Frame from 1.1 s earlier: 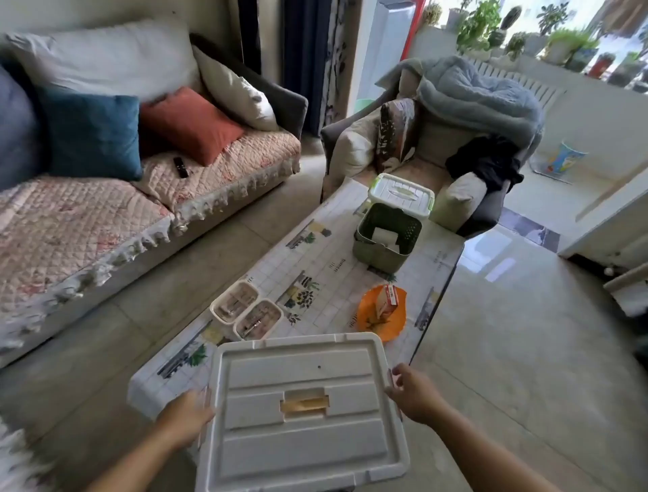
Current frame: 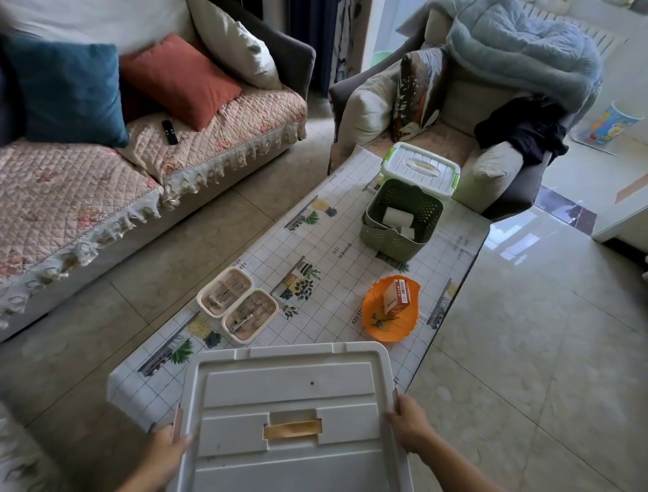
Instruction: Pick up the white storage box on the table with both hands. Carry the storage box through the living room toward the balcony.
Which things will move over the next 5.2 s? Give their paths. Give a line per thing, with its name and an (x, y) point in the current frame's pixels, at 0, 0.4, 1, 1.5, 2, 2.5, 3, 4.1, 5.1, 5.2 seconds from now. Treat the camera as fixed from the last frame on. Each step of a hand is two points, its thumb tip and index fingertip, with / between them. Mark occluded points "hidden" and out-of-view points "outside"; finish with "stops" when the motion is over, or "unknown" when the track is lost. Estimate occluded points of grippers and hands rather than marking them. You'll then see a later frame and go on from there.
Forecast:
large white storage box with tan handle: (293, 431) (299, 446) outside outside outside outside outside outside outside outside
left hand: (187, 439)/(187, 443) (187, 456)/(185, 436) (274, 433)/(267, 428) (474, 464)/(459, 459) (605, 386)/(591, 392) outside outside outside outside outside
right hand: (388, 411)/(387, 412) (403, 428)/(403, 430) outside outside outside outside outside outside outside outside

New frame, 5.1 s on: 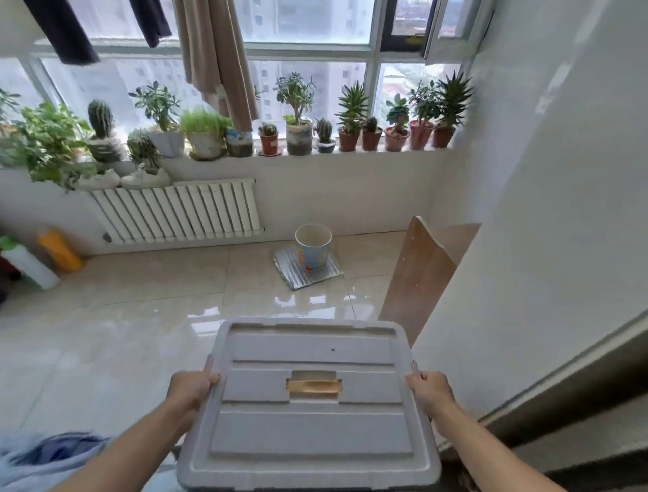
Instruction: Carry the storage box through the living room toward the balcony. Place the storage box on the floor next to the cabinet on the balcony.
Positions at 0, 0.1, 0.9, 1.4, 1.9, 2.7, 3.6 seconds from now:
large white storage box with tan handle: (314, 392) (310, 362) (325, 254) (333, 253) (346, 283) (355, 324) (357, 338)
left hand: (220, 376)/(218, 383) (228, 346)/(227, 351) (291, 226)/(288, 227) (315, 222)/(312, 219) (339, 249)/(336, 249) (352, 293)/(349, 292) (354, 308)/(352, 307)
right hand: (407, 379)/(407, 396) (396, 356)/(398, 368) (383, 281)/(380, 276) (373, 296)/(370, 293) (372, 327)/(365, 325) (372, 366)/(368, 363) (374, 379)/(372, 375)

